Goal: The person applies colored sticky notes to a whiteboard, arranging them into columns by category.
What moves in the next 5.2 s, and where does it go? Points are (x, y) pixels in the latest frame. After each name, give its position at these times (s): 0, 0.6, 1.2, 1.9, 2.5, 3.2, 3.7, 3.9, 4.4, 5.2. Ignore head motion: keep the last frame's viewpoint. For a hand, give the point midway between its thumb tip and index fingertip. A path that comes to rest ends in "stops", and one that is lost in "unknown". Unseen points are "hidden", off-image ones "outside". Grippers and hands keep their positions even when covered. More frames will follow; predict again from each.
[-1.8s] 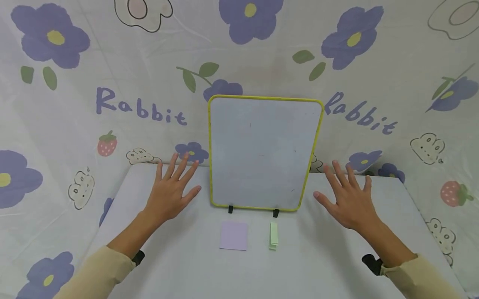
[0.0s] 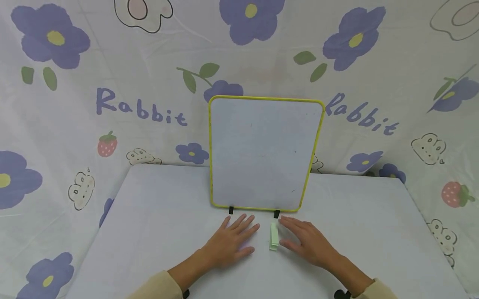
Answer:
light green sticky note strip: (275, 234) (275, 234) (275, 233) (274, 232) (275, 232) (275, 229) (276, 225) (276, 223) (280, 209) (285, 170)
left hand: (259, 228) (265, 233) (269, 239) (270, 240) stops
right hand: (280, 224) (278, 227) (278, 229) (278, 231) (278, 230) (279, 223) (281, 217) (282, 215) (284, 205) (290, 173)

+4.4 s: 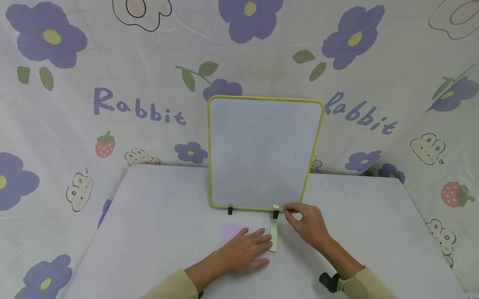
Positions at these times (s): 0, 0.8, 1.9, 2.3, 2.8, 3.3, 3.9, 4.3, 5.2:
light green sticky note strip: (280, 208) (285, 169) (289, 143) stops
right hand: (283, 205) (290, 173) (292, 149) (290, 150) (291, 151) (292, 151) (291, 148) (291, 146) (290, 151)

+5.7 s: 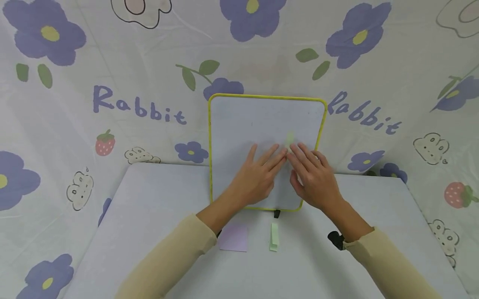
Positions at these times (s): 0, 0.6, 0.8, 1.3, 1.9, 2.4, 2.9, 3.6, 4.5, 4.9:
light green sticky note strip: (275, 235) (275, 235) (275, 235) (275, 235) (275, 234) (275, 233) (275, 231) (276, 226) (287, 178) (285, 174)
left hand: (280, 166) (267, 211) (267, 218) (267, 235) stops
right hand: (290, 161) (279, 214) (279, 222) (278, 230) (274, 235) (277, 234) (277, 230) (279, 221) (290, 184) (287, 181)

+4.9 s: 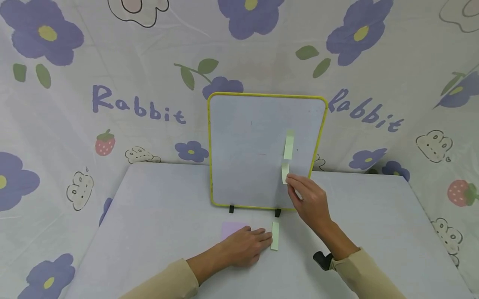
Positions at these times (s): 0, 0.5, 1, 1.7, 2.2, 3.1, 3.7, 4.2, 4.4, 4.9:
left hand: (268, 236) (269, 236) (274, 183) (276, 175) unknown
right hand: (288, 180) (287, 179) (287, 179) (287, 179) (289, 176) (287, 180) (286, 184) (271, 201) (261, 214) (250, 232)

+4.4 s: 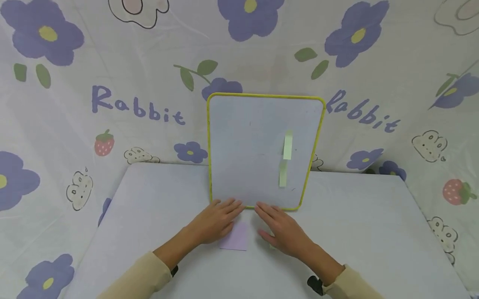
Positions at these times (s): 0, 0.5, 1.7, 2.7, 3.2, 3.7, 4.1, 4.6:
left hand: (243, 209) (230, 223) (227, 225) (221, 233) (221, 238) (223, 238) (226, 234) (226, 233)
right hand: (260, 214) (249, 231) (247, 233) (247, 228) stops

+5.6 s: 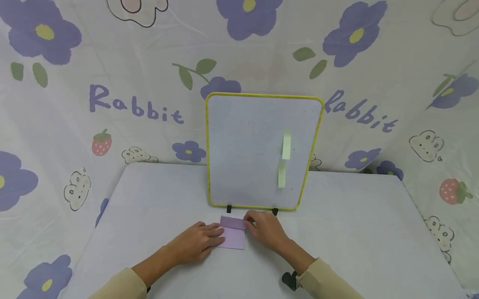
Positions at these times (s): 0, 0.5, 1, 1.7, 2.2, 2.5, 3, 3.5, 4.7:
purple square sticky note: (233, 223) (234, 221) (234, 220) (234, 218) (235, 216) (235, 215) (235, 215) (237, 213) (242, 199)
right hand: (248, 216) (249, 214) (249, 213) (252, 210) (252, 208) (252, 208) (253, 206) (254, 205) (259, 200)

